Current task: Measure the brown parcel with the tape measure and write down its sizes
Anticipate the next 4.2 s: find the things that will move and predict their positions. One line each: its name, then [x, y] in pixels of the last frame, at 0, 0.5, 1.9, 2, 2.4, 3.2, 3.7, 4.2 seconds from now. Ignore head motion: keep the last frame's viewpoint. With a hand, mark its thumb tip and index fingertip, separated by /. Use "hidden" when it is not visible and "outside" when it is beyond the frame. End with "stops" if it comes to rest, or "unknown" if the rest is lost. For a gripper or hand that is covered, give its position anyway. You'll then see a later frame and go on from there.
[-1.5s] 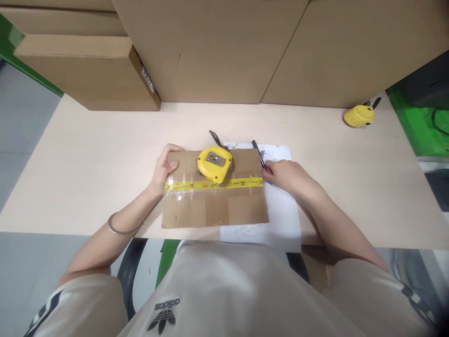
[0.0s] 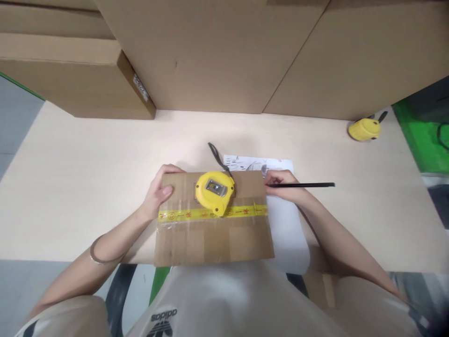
small brown parcel with yellow tape: [213, 218] [213, 219] [210, 229] [207, 232] [205, 247] [208, 229] [211, 239] [211, 239]
yellow tape measure with black strap: [215, 192] [215, 192] [224, 198] [230, 202] [182, 207] [299, 207] [171, 216] [258, 257]
black pen: [300, 185] [299, 185] hidden hidden hidden [234, 172] hidden hidden
left hand: [173, 188]/[180, 175] [173, 186]/[180, 175] [154, 177]/[187, 184] [149, 177]/[187, 185] [140, 173]/[185, 183] [178, 208]/[185, 183] [135, 179]/[182, 179] [223, 279]/[228, 265]
right hand: [260, 189]/[268, 189] [258, 189]/[269, 189] [216, 222]/[206, 177] [218, 231]/[219, 189] [164, 233]/[165, 198] [282, 221]/[285, 199] [177, 221]/[157, 221] [260, 265]/[250, 275]

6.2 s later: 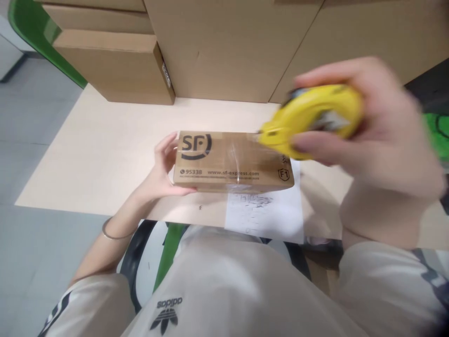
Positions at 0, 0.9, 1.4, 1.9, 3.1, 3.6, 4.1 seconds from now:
small brown parcel with yellow tape: [234, 161] [233, 159] [232, 168] [227, 179] [230, 165] stops
yellow tape measure with black strap: [312, 122] [327, 147] [183, 136] [221, 163] [225, 151] stops
left hand: [196, 199]/[176, 136] [194, 197]/[186, 149] [193, 191]/[181, 133] [198, 155]/[203, 151] [195, 140]/[198, 139] stops
right hand: [291, 135]/[299, 79] [321, 167]/[323, 154] [184, 148]/[170, 133] [216, 161]/[214, 148] [269, 139]/[276, 149] [268, 142]/[273, 154] [270, 141]/[273, 152]

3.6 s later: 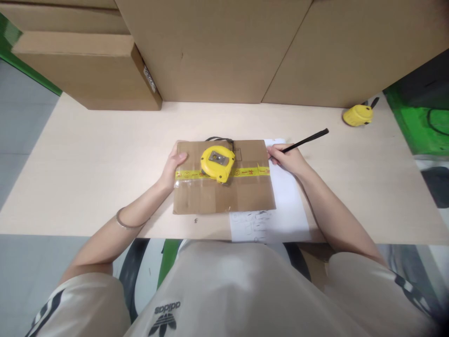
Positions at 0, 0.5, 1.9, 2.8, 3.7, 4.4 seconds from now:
yellow tape measure with black strap: [217, 163] [217, 163] [217, 163] [218, 163] [199, 163] [272, 159]
black pen: [300, 143] [301, 147] [255, 138] stops
left hand: [185, 152]/[190, 150] [186, 151]/[190, 150] [185, 153]/[189, 144] [177, 148]/[196, 150] [180, 166]/[190, 153] [181, 168]/[191, 153]
right hand: [263, 148]/[268, 159] [264, 146]/[269, 157] [263, 142]/[273, 146] [220, 184]/[207, 155] [197, 173]/[189, 156] [262, 175]/[256, 155]

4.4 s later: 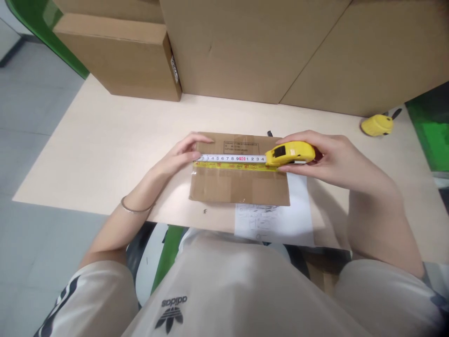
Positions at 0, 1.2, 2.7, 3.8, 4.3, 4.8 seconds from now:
yellow tape measure with black strap: [291, 154] [314, 162] [236, 133] [278, 194] [279, 179] [283, 127]
right hand: [281, 169]/[276, 149] [303, 173]/[300, 154] [232, 152]/[224, 131] [281, 199]/[270, 200] [286, 185]/[270, 184] [282, 139]/[269, 128]

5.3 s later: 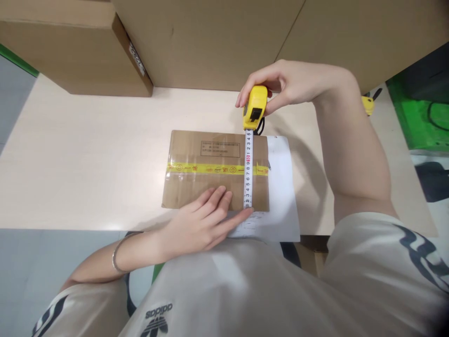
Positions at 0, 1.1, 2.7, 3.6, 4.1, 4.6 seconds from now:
small brown parcel with yellow tape: [217, 170] [217, 170] [230, 158] [229, 174] [231, 172] [227, 165]
yellow tape measure with black strap: [255, 108] [253, 142] [368, 169] [174, 140] [212, 144] [338, 151]
left hand: [230, 226]/[250, 207] [227, 223]/[248, 207] [184, 193]/[170, 138] [175, 209]/[134, 128] [173, 205]/[172, 151] [173, 207]/[168, 160]
right hand: [260, 111]/[239, 107] [254, 150]/[236, 148] [368, 160]/[365, 186] [143, 169]/[170, 150] [194, 169]/[201, 151] [326, 177]/[328, 148]

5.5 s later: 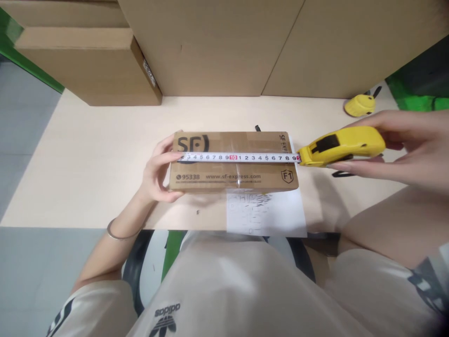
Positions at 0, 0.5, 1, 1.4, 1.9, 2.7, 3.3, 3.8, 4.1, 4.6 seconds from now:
small brown parcel with yellow tape: [234, 162] [233, 169] [233, 187] [225, 172] stops
yellow tape measure with black strap: [242, 141] [190, 140] [236, 46] [228, 137] [221, 153] stops
black pen: [257, 129] [257, 129] [257, 129] hidden hidden [262, 135] [305, 142] [305, 139] [309, 143] [311, 139]
left hand: [184, 202]/[178, 157] [184, 203]/[161, 137] [176, 148]/[185, 142] [185, 138]/[193, 144] [184, 138]/[200, 143] [182, 137]/[190, 144] stops

